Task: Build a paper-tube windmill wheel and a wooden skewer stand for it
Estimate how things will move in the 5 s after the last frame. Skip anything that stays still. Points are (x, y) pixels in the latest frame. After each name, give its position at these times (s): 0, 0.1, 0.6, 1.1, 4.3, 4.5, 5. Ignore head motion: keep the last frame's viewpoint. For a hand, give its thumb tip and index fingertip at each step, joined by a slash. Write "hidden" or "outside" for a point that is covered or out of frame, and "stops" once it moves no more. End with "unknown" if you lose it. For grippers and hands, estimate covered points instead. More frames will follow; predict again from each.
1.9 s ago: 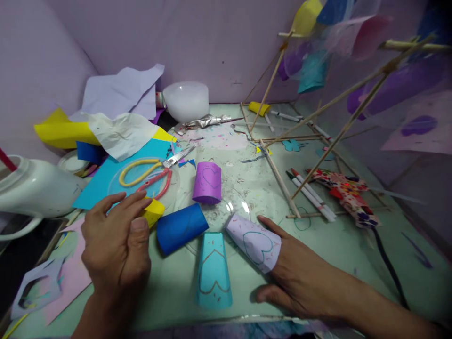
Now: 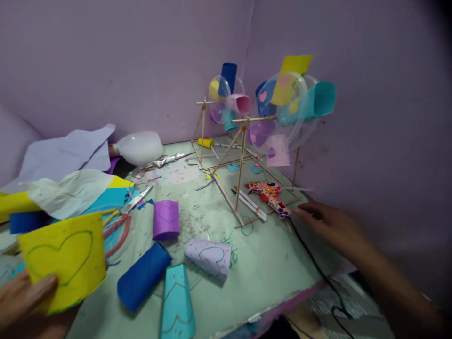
floral hot glue gun: (269, 195) (269, 195) (273, 192) (277, 229) (228, 214) (228, 215) (247, 218)
right hand: (295, 208)/(294, 211) (289, 207)/(290, 214) (270, 199)/(277, 206) (283, 242)/(279, 249) (231, 222)/(236, 229) (231, 223)/(234, 228) (250, 235)/(249, 228)

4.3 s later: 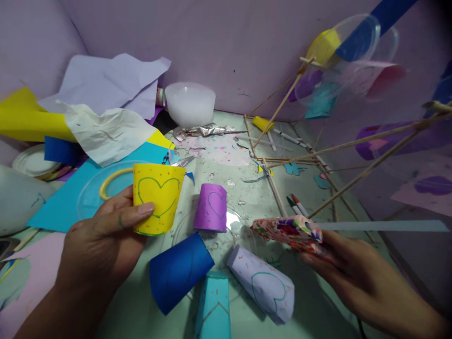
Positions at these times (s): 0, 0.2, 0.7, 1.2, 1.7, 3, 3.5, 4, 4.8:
yellow paper tube with heart: (157, 198) (158, 198) (158, 198) (159, 198) (179, 222) (270, 227) (257, 230) stops
floral hot glue gun: (293, 234) (294, 234) (320, 249) (326, 230) (331, 215) stops
right hand: (304, 251)/(304, 260) (304, 252)/(303, 258) (330, 280)/(322, 266) unknown

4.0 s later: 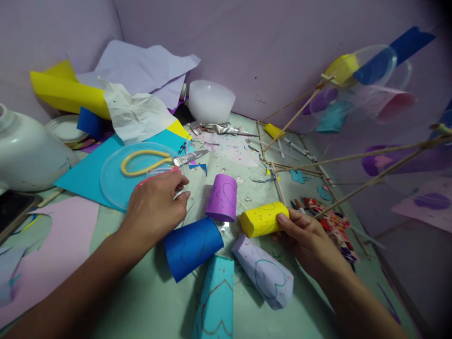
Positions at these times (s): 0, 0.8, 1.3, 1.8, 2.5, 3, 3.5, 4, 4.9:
yellow paper tube with heart: (265, 219) (264, 218) (274, 225) (263, 224) (257, 222) (256, 224) (256, 224) (262, 222) (270, 220)
left hand: (185, 192)/(188, 184) (185, 190)/(187, 185) (185, 184)/(184, 177) (184, 181)/(183, 175) (190, 197)/(191, 191) (191, 197)/(191, 192) (191, 197)/(191, 192) (191, 196)/(190, 192) (269, 220)/(267, 213)
right hand: (274, 218)/(264, 216) (272, 218)/(262, 216) (320, 224)/(312, 208) (260, 235)/(247, 214) (256, 233)/(243, 217) (255, 233)/(243, 217) (254, 233)/(244, 218) (260, 240)/(251, 207) (274, 226)/(283, 193)

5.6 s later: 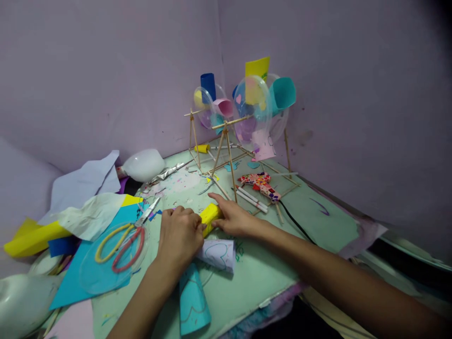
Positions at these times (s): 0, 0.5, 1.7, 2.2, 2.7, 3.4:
floral hot glue gun: (259, 184) (259, 184) (256, 183) (275, 187) (261, 195) (236, 210)
left hand: (203, 223)/(202, 228) (116, 245)/(115, 242) unknown
right hand: (213, 225)/(206, 195) (232, 216)/(228, 196) (256, 192)/(268, 194) (276, 196)/(281, 201) unknown

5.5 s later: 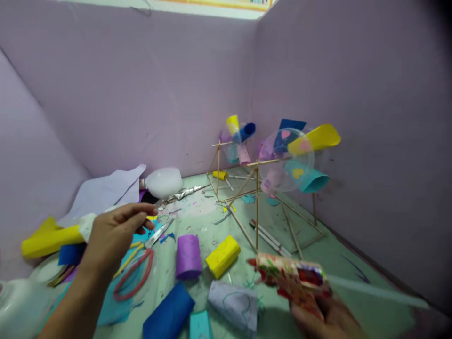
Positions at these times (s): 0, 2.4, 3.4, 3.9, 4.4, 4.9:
yellow paper tube with heart: (223, 256) (223, 256) (224, 258) (231, 263) stops
floral hot glue gun: (293, 279) (263, 268) (241, 282) (261, 248) (211, 252) (185, 273)
dark blue paper tube: (169, 315) (169, 315) (158, 306) (157, 301) (141, 285) (109, 273)
teal paper tube with heart: (201, 327) (201, 327) outside outside stops
lavender paper tube with heart: (234, 305) (234, 305) (223, 323) stops
clear round plastic lid: (199, 295) (201, 300) (193, 297) (191, 289) stops
left hand: (149, 208)/(155, 205) outside outside (152, 314)/(151, 274) (149, 299)/(147, 263) (114, 278)/(113, 259)
right hand: (287, 297)/(276, 279) (265, 271)/(266, 282) (246, 295)/(246, 304) (263, 271)/(274, 297) (209, 272)/(231, 283) (186, 288)/(199, 290)

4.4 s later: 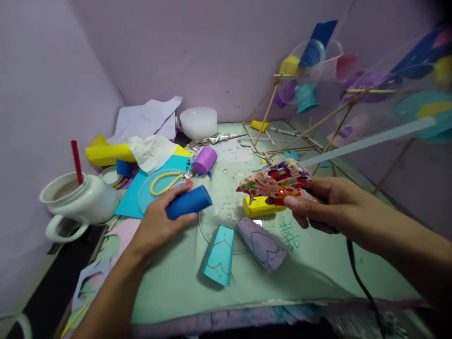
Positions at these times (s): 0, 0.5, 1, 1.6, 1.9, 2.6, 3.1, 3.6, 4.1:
floral hot glue gun: (277, 184) (235, 200) (229, 203) (230, 202) (229, 203) (218, 202) (211, 203) (208, 200) (338, 213)
dark blue paper tube: (189, 202) (162, 186) (162, 186) (162, 186) (162, 186) (162, 185) (162, 185) (161, 185) (192, 207)
left hand: (199, 213)/(191, 188) (168, 190)/(161, 178) (169, 191)/(161, 180) (168, 191)/(161, 179) (168, 191)/(160, 179) (168, 191)/(159, 179) (168, 191)/(160, 180) (167, 191)/(158, 179) (198, 220)/(195, 190)
right hand: (281, 199)/(294, 215) (238, 211)/(248, 217) (232, 214)/(239, 217) (231, 210)/(230, 205) (231, 212)/(230, 206) (221, 211)/(222, 208) (213, 212)/(214, 209) (212, 213)/(213, 209) (341, 223)/(353, 251)

